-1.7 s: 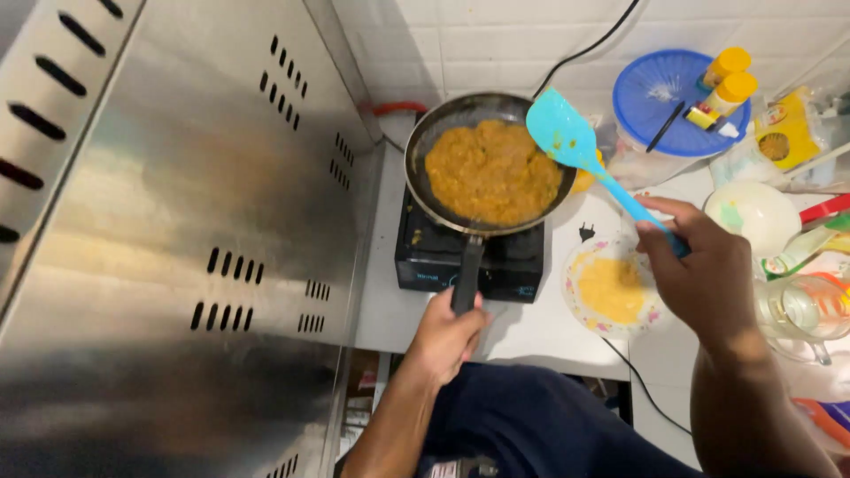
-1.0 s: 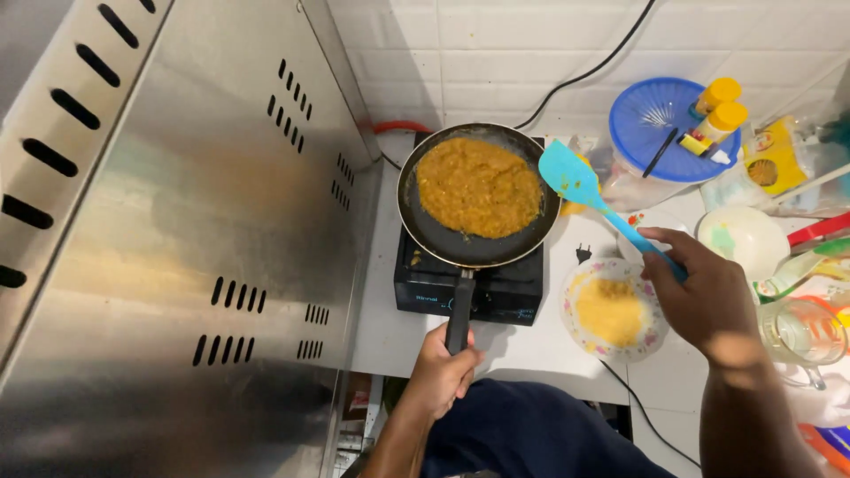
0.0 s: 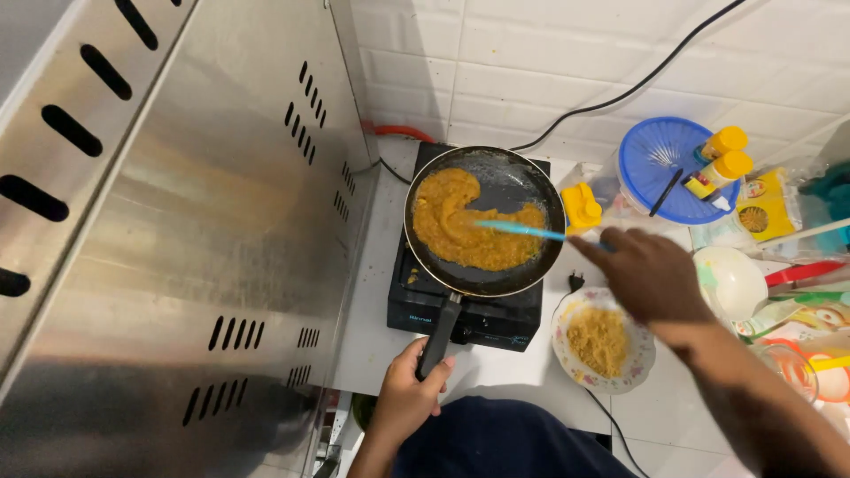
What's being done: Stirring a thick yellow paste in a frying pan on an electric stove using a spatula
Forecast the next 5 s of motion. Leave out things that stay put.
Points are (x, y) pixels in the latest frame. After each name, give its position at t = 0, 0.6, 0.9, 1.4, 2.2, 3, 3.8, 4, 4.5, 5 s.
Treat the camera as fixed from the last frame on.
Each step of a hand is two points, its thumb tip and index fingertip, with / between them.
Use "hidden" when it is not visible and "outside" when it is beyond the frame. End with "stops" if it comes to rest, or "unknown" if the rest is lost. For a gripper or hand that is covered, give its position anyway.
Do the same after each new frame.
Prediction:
turquoise silicone spatula: (531, 231) (489, 146) (563, 197) (502, 254) (497, 248) (515, 267) (531, 277) (523, 212) (527, 285) (525, 261)
left hand: (449, 356)/(448, 359) (444, 351)/(432, 351) (445, 353)/(431, 358) (455, 356)/(437, 366) (450, 391)/(420, 356) (438, 400)/(422, 372) stops
right hand: (592, 247)/(570, 233) (555, 131)/(517, 131) (609, 201)/(612, 209) (545, 258)/(537, 258) (540, 266)/(527, 252) (558, 278)/(541, 265) (589, 282)/(564, 275) (571, 247)/(546, 234) (586, 296)/(561, 286) (575, 273)/(547, 266)

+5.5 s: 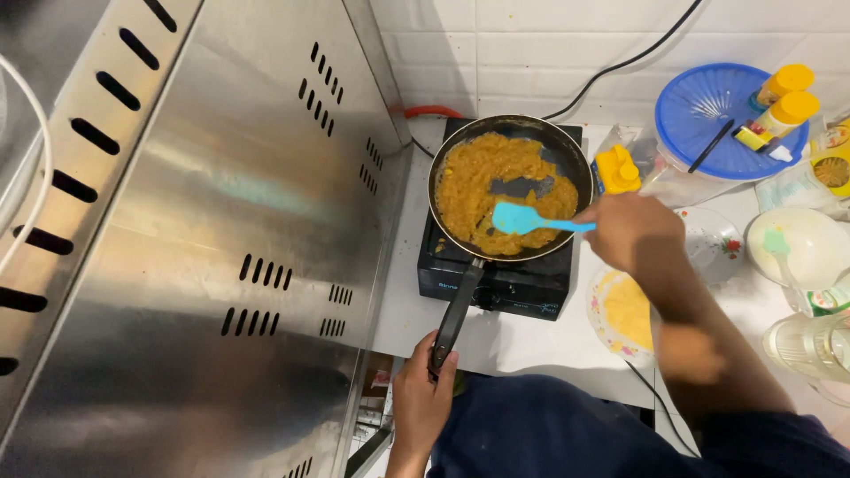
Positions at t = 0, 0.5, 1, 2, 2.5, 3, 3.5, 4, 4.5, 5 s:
turquoise silicone spatula: (543, 223) (553, 199) (487, 169) (559, 133) (522, 219) (547, 185) (522, 180) (514, 196) (520, 222) (549, 223)
left hand: (452, 354)/(437, 332) (451, 354)/(440, 332) (460, 343)/(439, 318) (465, 332)/(447, 327) (466, 333)/(451, 337) (461, 343)/(444, 315) (462, 343)/(451, 317) (470, 344)/(452, 316) stops
right hand: (587, 229)/(571, 218) (609, 213)/(581, 211) (501, 137)/(524, 151) (598, 106)/(592, 120) (564, 214)/(581, 223) (583, 213)/(574, 196) (566, 208)/(550, 196) (552, 212)/(544, 204) (566, 226)/(561, 222) (593, 224)/(586, 219)

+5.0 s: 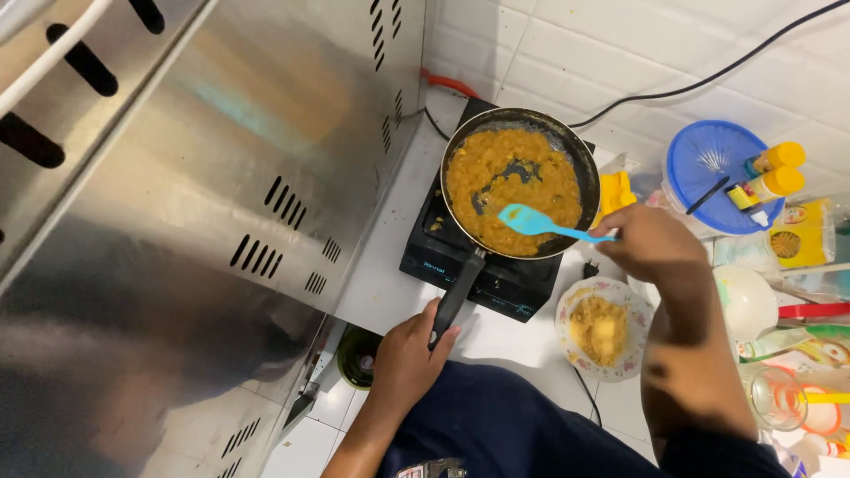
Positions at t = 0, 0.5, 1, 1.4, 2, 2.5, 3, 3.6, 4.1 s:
turquoise silicone spatula: (554, 228) (584, 209) (553, 183) (557, 178) (524, 211) (558, 223) (570, 194) (582, 172) (554, 162)
right hand: (598, 239)/(589, 233) (623, 228)/(607, 227) (583, 213)/(570, 209) (585, 207)/(569, 203) (565, 223)/(556, 216) (607, 229)/(586, 222) (598, 222)/(585, 216) (638, 213)/(610, 196) (604, 195)/(586, 179)

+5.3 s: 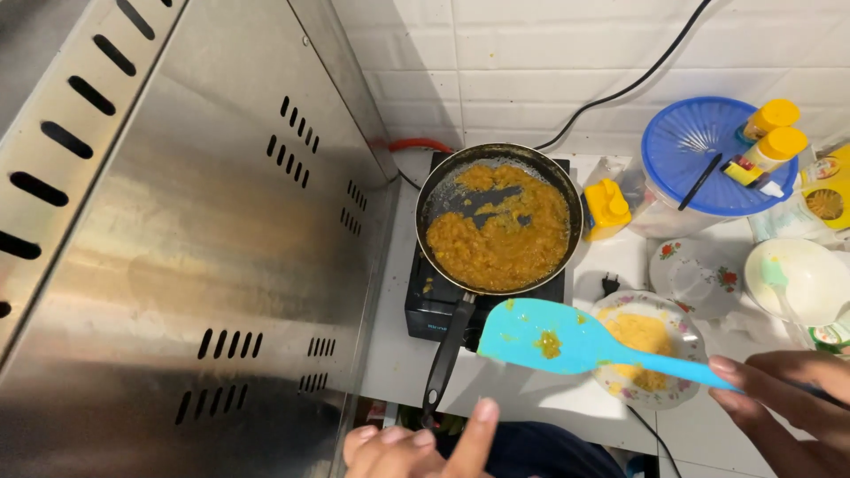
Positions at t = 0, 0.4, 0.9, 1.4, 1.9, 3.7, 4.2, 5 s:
turquoise silicone spatula: (618, 353) (604, 335) (630, 292) (648, 281) (600, 322) (582, 257) (579, 263) (569, 234)
left hand: (491, 431)/(481, 413) (590, 426)/(551, 348) unknown
right hand: (731, 395)/(718, 357) (713, 376)/(701, 340) (722, 348)/(722, 313) (741, 353)/(737, 317) (690, 371)/(687, 353) (673, 297)/(654, 265) (662, 236)/(627, 231) (632, 262)/(624, 240)

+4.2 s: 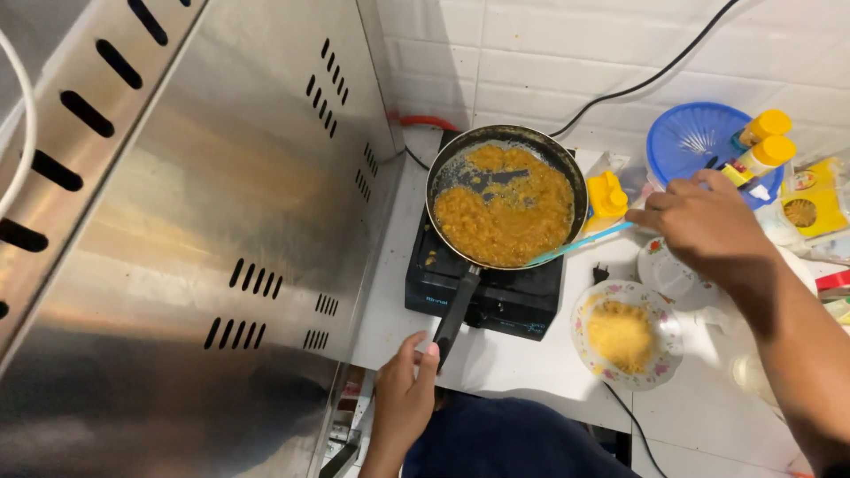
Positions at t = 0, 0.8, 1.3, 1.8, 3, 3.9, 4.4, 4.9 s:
turquoise silicone spatula: (580, 243) (576, 214) (589, 234) (556, 254) (586, 172) (552, 140) (507, 178) (491, 124)
left hand: (430, 344)/(422, 332) (443, 348)/(440, 343) (446, 347)/(442, 346) (454, 337)/(446, 329) (418, 411)/(410, 394) (460, 335)/(446, 307) (460, 334)/(447, 307) (465, 331)/(446, 329)
right hand: (662, 222)/(629, 215) (635, 242)/(628, 223) (650, 273)/(642, 252) (641, 271)/(611, 255) (639, 211)/(621, 184) (621, 160)/(584, 142) (601, 171)/(544, 167) (557, 107)/(525, 109)

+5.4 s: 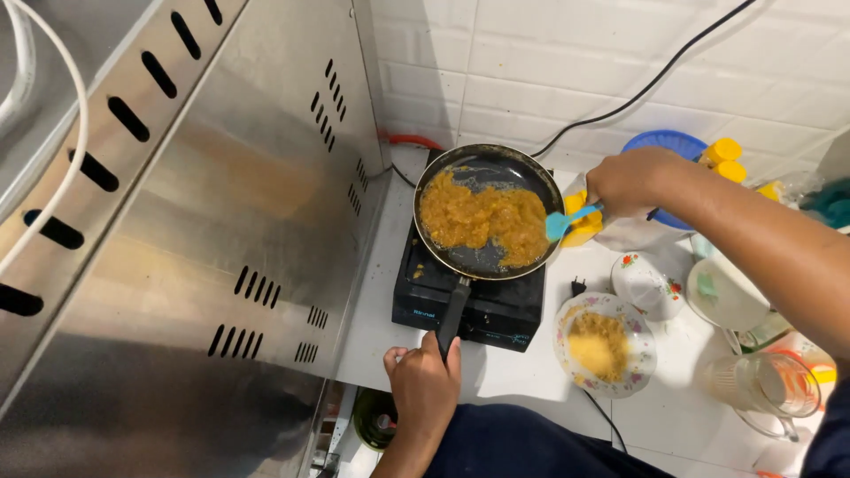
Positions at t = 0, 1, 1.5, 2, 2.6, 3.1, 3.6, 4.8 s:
turquoise silicone spatula: (571, 218) (512, 218) (502, 216) (564, 201) (492, 235) (529, 238) (499, 243) (565, 211)
right hand: (610, 204)/(604, 211) (548, 246)/(534, 233) (536, 237)/(526, 225) (605, 235)/(592, 222) (544, 269)/(521, 256) (565, 259)/(554, 252) (557, 265)/(538, 258) (618, 226)/(598, 215)

